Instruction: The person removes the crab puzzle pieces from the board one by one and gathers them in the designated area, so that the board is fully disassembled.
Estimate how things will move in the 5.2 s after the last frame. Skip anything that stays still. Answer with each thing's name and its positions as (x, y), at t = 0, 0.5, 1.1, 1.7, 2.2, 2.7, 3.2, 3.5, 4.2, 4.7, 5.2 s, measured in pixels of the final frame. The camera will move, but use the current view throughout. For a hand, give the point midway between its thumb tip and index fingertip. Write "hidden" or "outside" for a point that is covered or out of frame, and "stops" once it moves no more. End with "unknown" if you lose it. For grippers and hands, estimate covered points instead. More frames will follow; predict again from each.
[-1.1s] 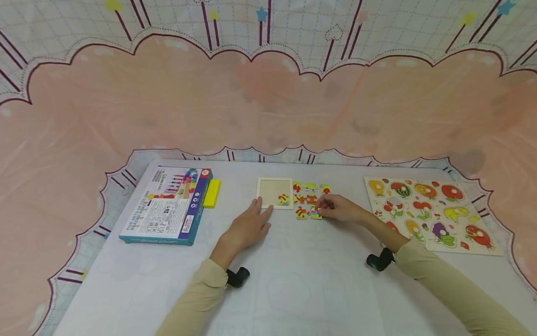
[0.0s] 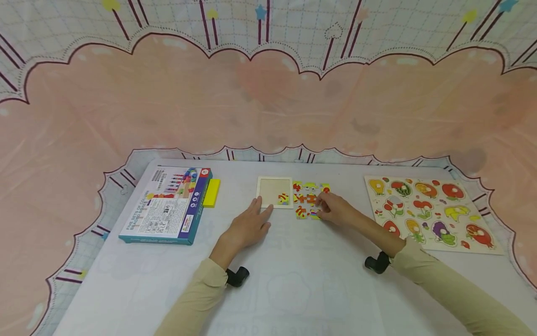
yellow crab puzzle piece with red markings: (284, 198) (284, 198) (284, 198) (283, 197) (284, 196) (284, 197) (284, 197) (284, 196) (286, 193) (322, 198) (331, 211)
right hand: (311, 210) (307, 203) (285, 198) (273, 196) (274, 197) (274, 200) (273, 200) (273, 200) (278, 194) (315, 199) (323, 210)

